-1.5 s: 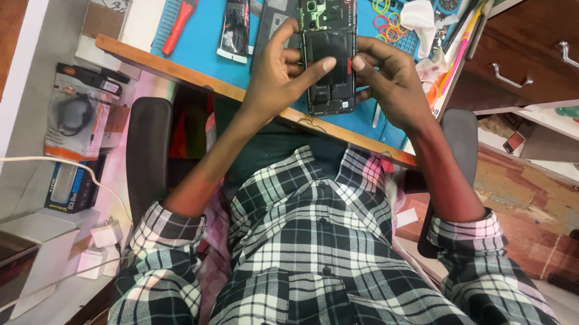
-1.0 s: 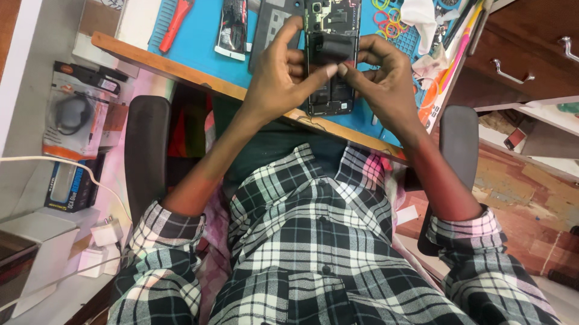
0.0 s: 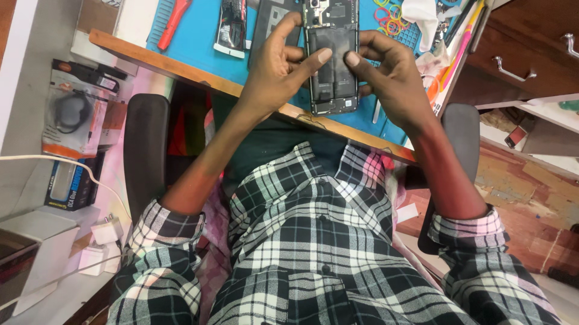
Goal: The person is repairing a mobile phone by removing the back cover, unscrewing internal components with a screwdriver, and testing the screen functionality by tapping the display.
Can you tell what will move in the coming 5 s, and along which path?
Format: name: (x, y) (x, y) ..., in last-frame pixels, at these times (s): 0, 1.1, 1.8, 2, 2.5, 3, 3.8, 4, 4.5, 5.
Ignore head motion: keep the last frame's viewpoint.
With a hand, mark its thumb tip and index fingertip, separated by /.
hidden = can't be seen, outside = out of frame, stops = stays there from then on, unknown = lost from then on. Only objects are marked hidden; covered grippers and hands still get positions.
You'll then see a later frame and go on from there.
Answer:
smartphone with exposed back: (332, 51) (340, 51) (348, 91) (349, 88) (359, 59) (344, 68) (340, 74) stops
left hand: (326, 57)/(314, 18) (325, 62)/(313, 11) (336, 88)/(329, 70) (345, 86)/(338, 68) (316, 57)/(311, 2) (315, 67)/(309, 9) (315, 70)/(312, 13) (315, 72)/(312, 11) (321, 74)/(310, 13) (319, 75)/(310, 14)
right hand: (354, 53)/(346, 44) (361, 51)/(345, 39) (358, 84)/(329, 83) (357, 84)/(333, 101) (396, 36)/(329, 51) (382, 48)/(321, 69) (376, 53)/(314, 72) (379, 52)/(317, 70) (379, 53)/(318, 72) (378, 54)/(315, 75)

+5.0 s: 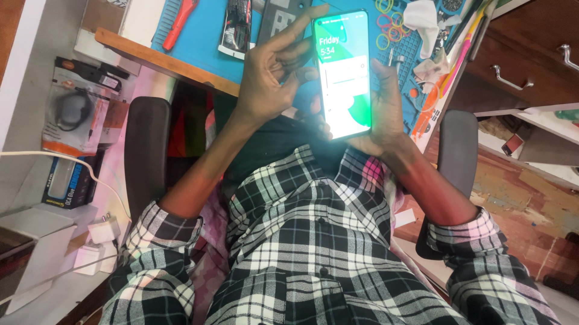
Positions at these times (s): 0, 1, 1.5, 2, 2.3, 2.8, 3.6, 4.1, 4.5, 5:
smartphone with exposed back: (343, 75) (335, 85) (336, 84) (344, 73) (342, 65) (333, 63) (290, 33) stops
left hand: (321, 77)/(314, 16) (305, 71)/(300, 41) (304, 70)/(298, 40) (313, 70)/(310, 7) (303, 50)/(304, 2) (281, 43)/(320, 32) (225, 13)/outside stops
right hand: (380, 57)/(317, 77) (371, 64)/(303, 81) (373, 63)/(303, 80) (379, 50)/(317, 58) (346, 94)/(331, 43) (391, 41)/(352, 29) (315, 126)/(317, 73) (320, 128)/(318, 69) (321, 129)/(315, 73) (323, 130)/(315, 74)

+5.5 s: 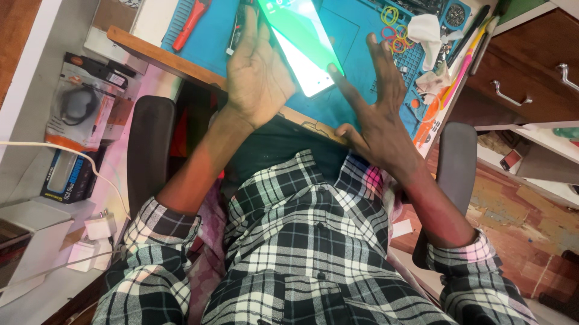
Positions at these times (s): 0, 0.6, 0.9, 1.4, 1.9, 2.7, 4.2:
smartphone with exposed back: (299, 39) (328, 81) (330, 83) (331, 82) (331, 80) (332, 80) (327, 74)
left hand: (243, 18)/outside (288, 42)/(328, 31) (293, 46)/(332, 35) (293, 44)/(341, 32) (294, 43)/(341, 33) (296, 44)/(343, 35) (288, 39)/(333, 29)
right hand: (336, 130)/(333, 73) (357, 110)/(362, 55) (363, 112)/(358, 75) (375, 104)/(373, 55) (369, 111)/(355, 80) (369, 107)/(359, 73) (365, 119)/(349, 84)

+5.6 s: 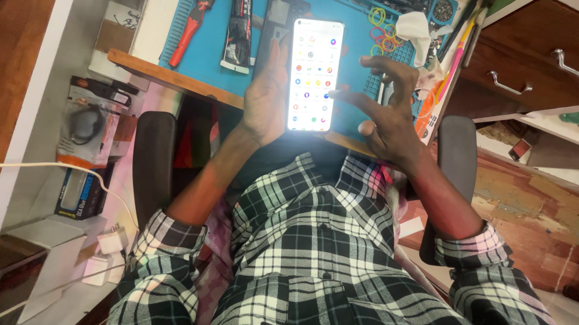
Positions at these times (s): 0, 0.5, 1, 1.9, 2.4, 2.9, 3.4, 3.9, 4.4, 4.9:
left hand: (270, 48)/(313, 28) (272, 49)/(313, 28) (261, 46)/(305, 16) (262, 44)/(307, 24) (269, 47)/(314, 23) (269, 49)/(312, 27) stops
right hand: (360, 126)/(336, 98) (361, 125)/(339, 95) (349, 136)/(333, 106) (350, 128)/(332, 98) (359, 112)/(351, 66) (354, 122)/(342, 88) (348, 120)/(341, 68) (358, 119)/(343, 85) (351, 116)/(338, 84) (344, 125)/(332, 88)

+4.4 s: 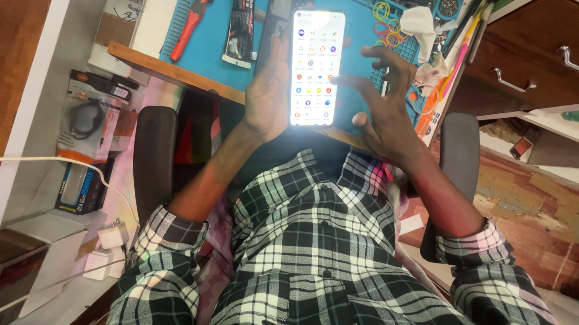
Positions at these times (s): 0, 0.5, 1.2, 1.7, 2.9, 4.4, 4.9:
smartphone with exposed back: (317, 68) (314, 68) (313, 68) (305, 58) (365, 63) (368, 43) (344, 58)
left hand: (270, 45)/(314, 23) (268, 42)/(316, 24) (272, 44)/(314, 22) (298, 61)/(291, 14) (334, 96)/(343, 40) (348, 81)/(329, 4) (367, 115)/(346, 23)
right hand: (352, 113)/(339, 80) (345, 123)/(332, 85) (349, 119)/(334, 78) (360, 102)/(338, 61) (345, 93)/(378, 35) (393, 40)/(356, 40) (367, 59)/(338, 61)

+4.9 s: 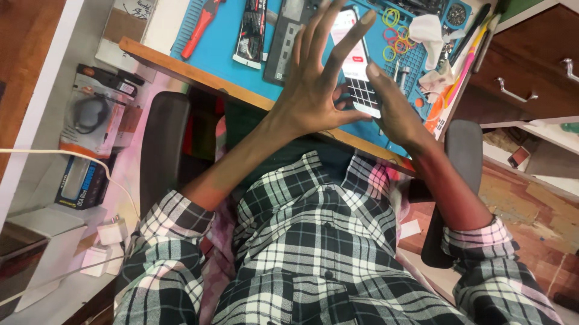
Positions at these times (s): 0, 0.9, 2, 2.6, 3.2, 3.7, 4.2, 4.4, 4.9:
smartphone with exposed back: (356, 63) (373, 57) (342, 64) (341, 70) stops
dark grey phone back cover: (289, 38) (289, 38) (289, 18) (140, 8) outside (239, 31) (257, 39) (268, 42) (258, 41)
black glue tube: (252, 33) (252, 33) (252, 33) (252, 33) (254, 38) (353, 1) (356, 28) (358, 39) (404, 18)
left hand: (371, 120)/(357, 30) (314, 69)/(286, 11) (248, 11)/(264, 13) (190, 16)/outside outside (283, 49)/(286, 32) (292, 60)/(289, 46) (300, 67)/(297, 54) (286, 56)/(283, 41)
right hand: (373, 66)/(343, 66) (374, 67)/(365, 42) (327, 79)/(363, 35) (327, 77)/(354, 40) (269, 29)/(259, 19) outside (390, 13)/(358, 20) (385, 16)/(339, 37) outside/(404, 12)

